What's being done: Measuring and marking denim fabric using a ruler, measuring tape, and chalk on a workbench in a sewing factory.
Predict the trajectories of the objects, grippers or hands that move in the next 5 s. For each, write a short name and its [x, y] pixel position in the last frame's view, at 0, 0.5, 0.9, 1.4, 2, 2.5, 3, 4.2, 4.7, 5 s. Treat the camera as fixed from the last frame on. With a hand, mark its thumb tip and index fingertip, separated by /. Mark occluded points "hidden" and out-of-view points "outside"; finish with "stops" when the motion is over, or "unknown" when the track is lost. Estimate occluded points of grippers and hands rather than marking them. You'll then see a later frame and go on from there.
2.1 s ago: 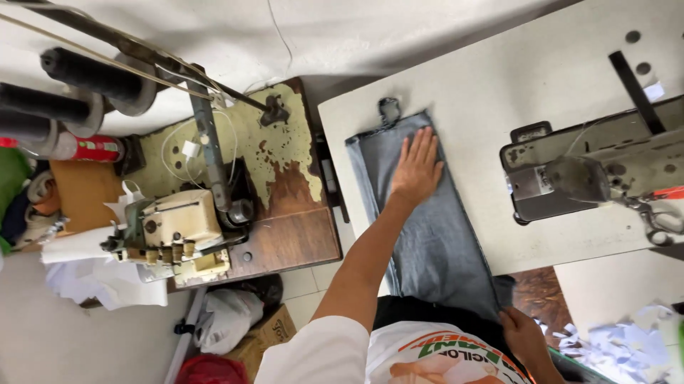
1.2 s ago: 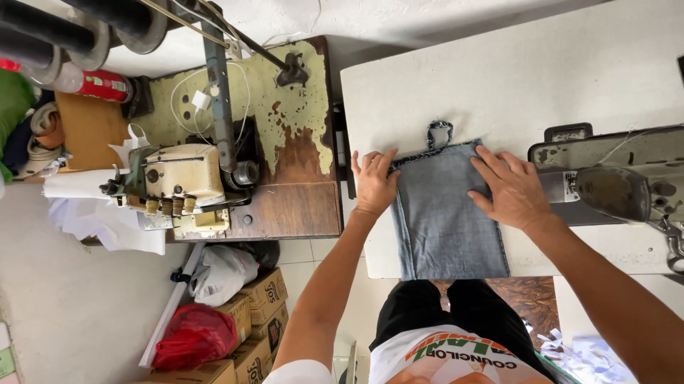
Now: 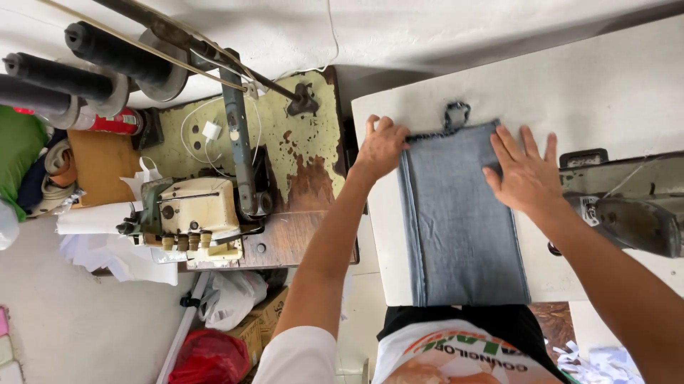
yellow and white measuring tape: hidden hidden hidden outside outside [516, 271] [484, 273] [439, 225] [426, 225] [438, 225]
left hand: [406, 144]/[406, 139] [446, 195]/[428, 167] [417, 157]/[402, 129] [405, 206]/[390, 181] [525, 280]/[525, 274] [468, 173]/[483, 178] [409, 171]/[418, 165] [418, 162]/[419, 160] [409, 158]/[407, 157] [451, 150]/[447, 148]
right hand: [485, 168]/[494, 135] [484, 170]/[490, 132] [483, 163]/[498, 121] [644, 281]/[658, 269] outside [574, 368]/[573, 363] [573, 358]/[575, 366] [469, 175]/[488, 138] [481, 169]/[494, 134] [483, 167]/[497, 128]

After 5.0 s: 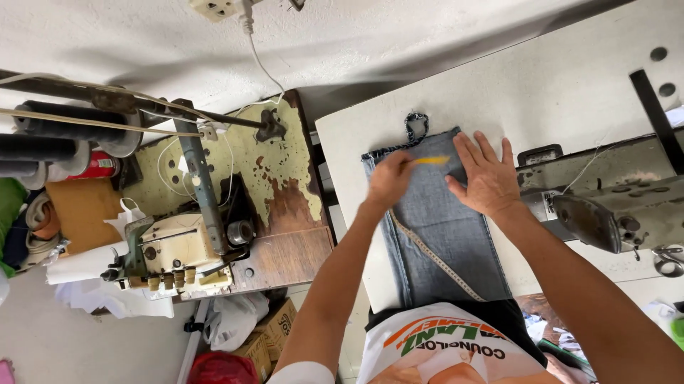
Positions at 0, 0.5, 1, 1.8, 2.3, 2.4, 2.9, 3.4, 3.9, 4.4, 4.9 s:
yellow and white measuring tape: [411, 237] [415, 231] [414, 217] [372, 218] [373, 218] [372, 217] [373, 218] [363, 208] stops
orange-red tailor's chalk: hidden hidden hidden hidden hidden hidden hidden hidden hidden [670, 244] [453, 142]
left hand: [417, 162]/[413, 160] [424, 158]/[419, 157] [413, 155]/[410, 156] [361, 163]/[356, 169] [355, 165]/[351, 171] [356, 165]/[352, 171] [354, 165]/[351, 171] [430, 172]/[437, 153] [431, 170]/[436, 149] [434, 176]/[433, 143] [439, 179]/[438, 146]
right hand: [447, 176]/[455, 138] [451, 178]/[454, 145] [449, 178]/[443, 147] [449, 177]/[443, 146] [449, 178]/[439, 146] [448, 178]/[438, 146] [447, 177]/[438, 145] [446, 180]/[438, 148] [596, 249]/[622, 246] [662, 239]/[653, 249] [447, 148]/[456, 152]

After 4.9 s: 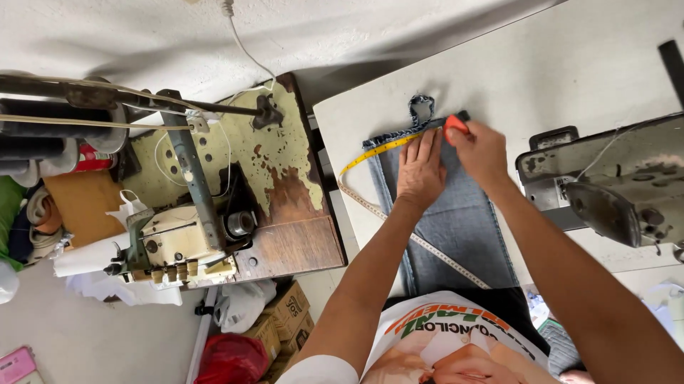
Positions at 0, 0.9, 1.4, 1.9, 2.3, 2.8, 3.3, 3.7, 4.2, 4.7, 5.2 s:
yellow and white measuring tape: [363, 203] [372, 212] [473, 243] [633, 345] outside hidden hidden hidden hidden hidden hidden
orange-red tailor's chalk: [455, 126] [514, 113] [524, 128] stops
black ruler: [675, 75] [675, 75] [675, 75] [675, 75] [675, 75] outside [621, 258] [572, 324] [441, 238] [438, 227] [436, 181]
left hand: [441, 165]/[440, 130] [437, 259]/[445, 237] [434, 221]/[436, 220] [429, 229]/[418, 206] [433, 236]/[421, 212] [426, 220]/[415, 194] [406, 196]/[387, 172] [407, 207]/[389, 184] [429, 232]/[410, 200] [427, 205]/[407, 165] [443, 178]/[417, 122]
right hand: [449, 132]/[459, 136] [502, 120]/[523, 120] [574, 353]/[567, 315] outside outside outside outside/[669, 381] outside [479, 278]/[475, 254] [438, 145]/[437, 114] [437, 141]/[438, 111]

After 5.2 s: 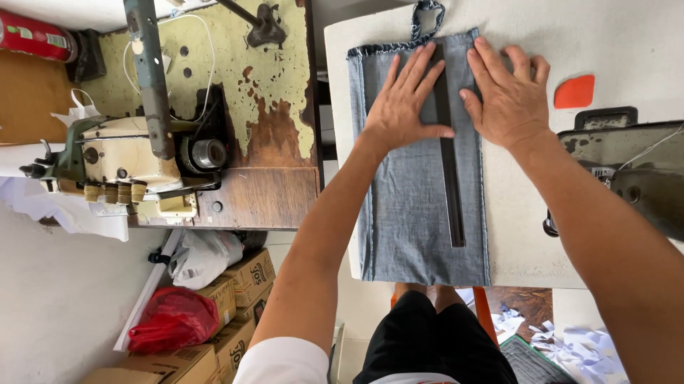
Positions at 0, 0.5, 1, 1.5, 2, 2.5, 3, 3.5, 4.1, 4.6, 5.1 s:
orange-red tailor's chalk: [574, 92] [574, 92] [574, 92] [561, 102] [535, 150] [503, 176] [482, 217] outside [474, 168] [467, 191] [457, 142]
black ruler: [448, 145] [451, 145] [454, 141] [454, 141] [454, 141] [454, 141] [454, 141] [454, 141] [454, 141] [449, 208] [421, 156]
left hand: [458, 140]/[443, 65] [459, 142]/[443, 75] [460, 142]/[443, 74] [458, 138]/[441, 72] [462, 137]/[442, 72] [463, 141]/[444, 73] [459, 140]/[439, 71] [460, 139]/[440, 69] [461, 142]/[441, 72] [454, 214]/[433, 152] [428, 158]/[398, 98]
right hand: [462, 92]/[473, 53] [461, 167]/[466, 129] [482, 281]/[482, 260] [538, 108]/[574, 86] [524, 153]/[559, 137] [497, 182]/[498, 173] [476, 214]/[489, 232] [463, 0]/[475, 18] [468, 166]/[482, 191] [464, 196]/[478, 193] [456, 141]/[466, 139]

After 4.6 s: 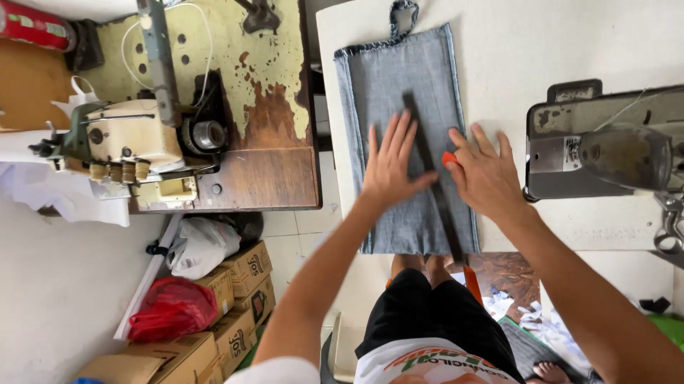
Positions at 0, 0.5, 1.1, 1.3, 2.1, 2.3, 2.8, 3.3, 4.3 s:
blue denim jeans: [406, 144] [404, 127] stops
orange-red tailor's chalk: [449, 160] [438, 114] [396, 145] [402, 154] [438, 224] [439, 231] [478, 114] [464, 49] [664, 371]
black ruler: [434, 179] [407, 132] [400, 97] [408, 103] [424, 58] [443, 85] [450, 83] [450, 83] outside
left hand: [438, 183]/[417, 124] [413, 132]/[384, 76] [366, 127]/[340, 117] [360, 126]/[353, 133] [434, 86]/[423, 47] [455, 123]/[443, 74] [461, 128]/[448, 70] [460, 128]/[450, 70] [427, 192]/[417, 155]
right hand: [446, 165]/[459, 162] [438, 114]/[448, 113] [392, 152]/[400, 148] [400, 156]/[408, 156] [438, 228]/[440, 231] [435, 233]/[440, 232] [471, 116]/[476, 110] [463, 54]/[471, 70] [663, 374]/[648, 359]

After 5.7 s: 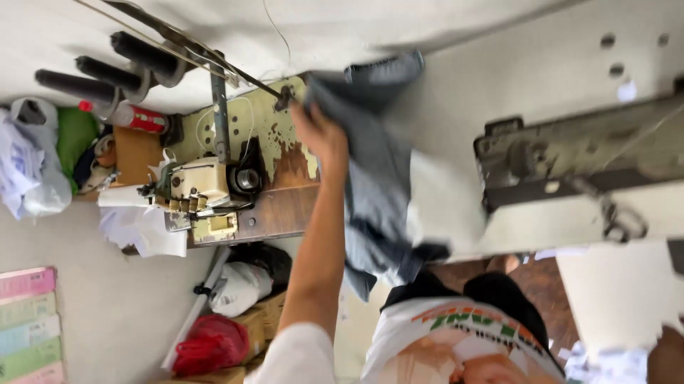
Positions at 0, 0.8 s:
left hand: [315, 106]/[314, 102] [398, 212]/[400, 200]

